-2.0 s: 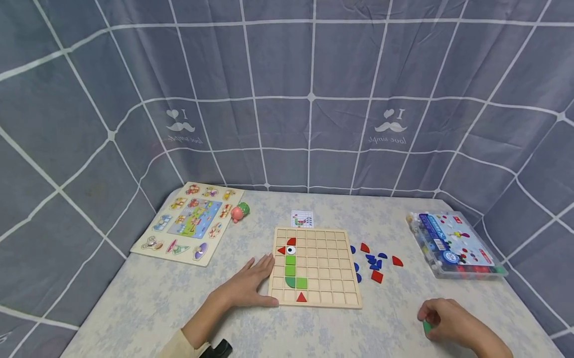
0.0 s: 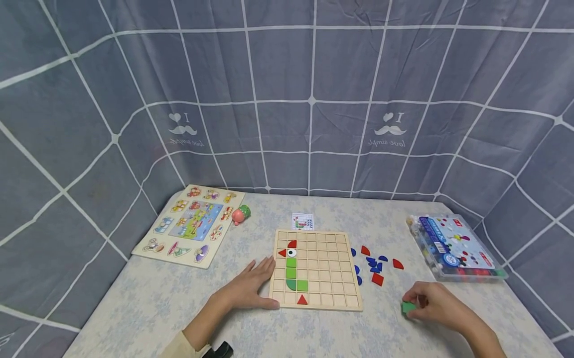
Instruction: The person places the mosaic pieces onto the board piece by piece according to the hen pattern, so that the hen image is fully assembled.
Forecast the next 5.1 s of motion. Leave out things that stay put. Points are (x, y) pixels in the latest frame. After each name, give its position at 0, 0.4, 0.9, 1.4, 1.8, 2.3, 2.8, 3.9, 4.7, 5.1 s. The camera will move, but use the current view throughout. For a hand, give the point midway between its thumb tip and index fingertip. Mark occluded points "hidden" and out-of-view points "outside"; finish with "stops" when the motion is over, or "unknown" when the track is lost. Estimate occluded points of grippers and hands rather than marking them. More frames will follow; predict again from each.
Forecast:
green quarter-circle tile: (408, 308) (387, 292) (345, 275) (317, 276) (313, 286) stops
right hand: (403, 311) (381, 296) (340, 278) (313, 280) (309, 290) (309, 291) (308, 291) (353, 249) (362, 253) (362, 253)

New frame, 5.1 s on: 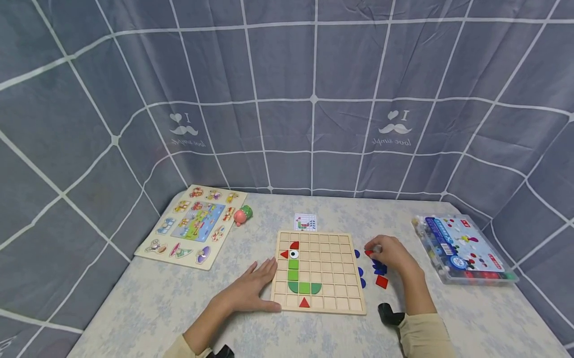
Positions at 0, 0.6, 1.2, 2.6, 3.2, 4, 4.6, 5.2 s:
red quarter-circle tile: (369, 252) (370, 250) (370, 251) (309, 267) (305, 276) stops
right hand: (366, 254) (367, 253) (368, 255) (308, 272) (303, 279) (304, 278) (309, 275) (342, 271)

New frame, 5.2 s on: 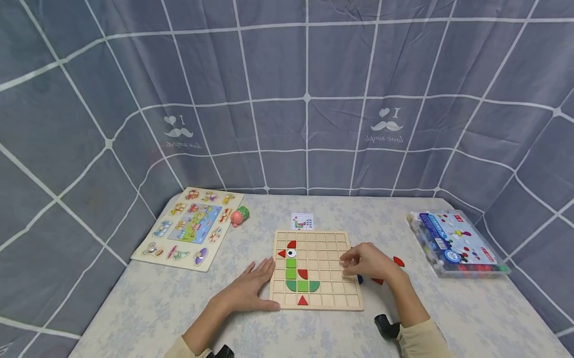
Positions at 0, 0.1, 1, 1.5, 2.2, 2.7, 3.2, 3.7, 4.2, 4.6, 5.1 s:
red square tile: (378, 281) (378, 281) (377, 278) (375, 277) (372, 274) (362, 273) (338, 273) (314, 274) stops
right hand: (339, 268) (346, 269) (375, 282) (374, 282) (371, 279) (359, 278) (335, 276) (312, 277) (311, 279) (310, 279) (317, 274)

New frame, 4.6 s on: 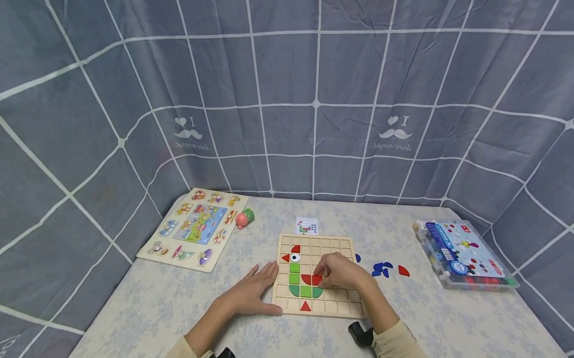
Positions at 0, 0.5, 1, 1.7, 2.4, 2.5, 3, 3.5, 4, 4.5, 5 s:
red quarter-circle tile: (404, 271) (404, 271) (403, 271) (403, 270) (402, 273) (402, 273) (402, 273) (402, 273) (402, 273) (393, 272) (354, 274)
right hand: (314, 284) (320, 279) (361, 276) (396, 273) (403, 277) (401, 277) (398, 278) (399, 278) (397, 278) (389, 277) (350, 278)

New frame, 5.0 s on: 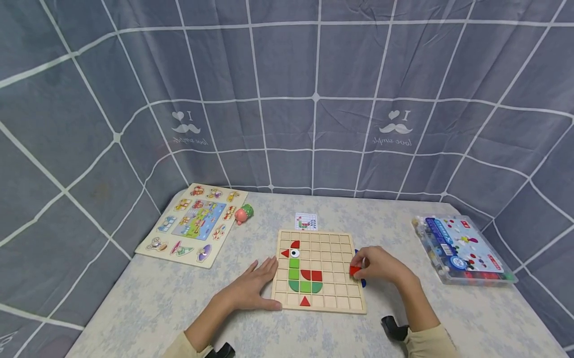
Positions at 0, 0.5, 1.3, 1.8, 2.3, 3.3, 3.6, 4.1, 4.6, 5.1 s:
red quarter-circle tile: (354, 271) (329, 273) stops
blue semicircle tile: (363, 282) (363, 282) (363, 282) (363, 282) (363, 282) (367, 278) (368, 277) (369, 278) (368, 276) (347, 268)
right hand: (350, 274) (326, 276) (323, 279) (338, 276) (364, 285) (368, 280) (367, 280) (368, 282) (367, 280) (346, 273)

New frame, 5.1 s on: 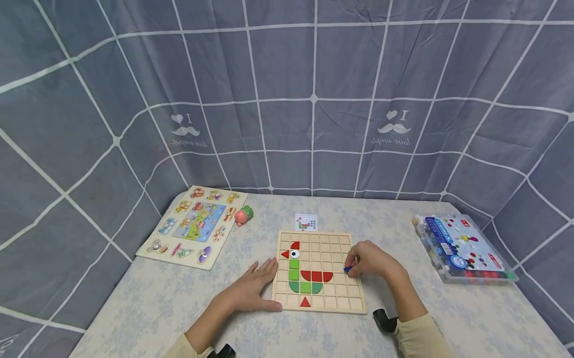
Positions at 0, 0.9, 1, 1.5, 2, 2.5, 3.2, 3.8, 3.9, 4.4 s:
blue semicircle tile: (347, 268) (327, 268) stops
right hand: (346, 273) (326, 271) (326, 271) (326, 271) (345, 266) (357, 271) (361, 275) stops

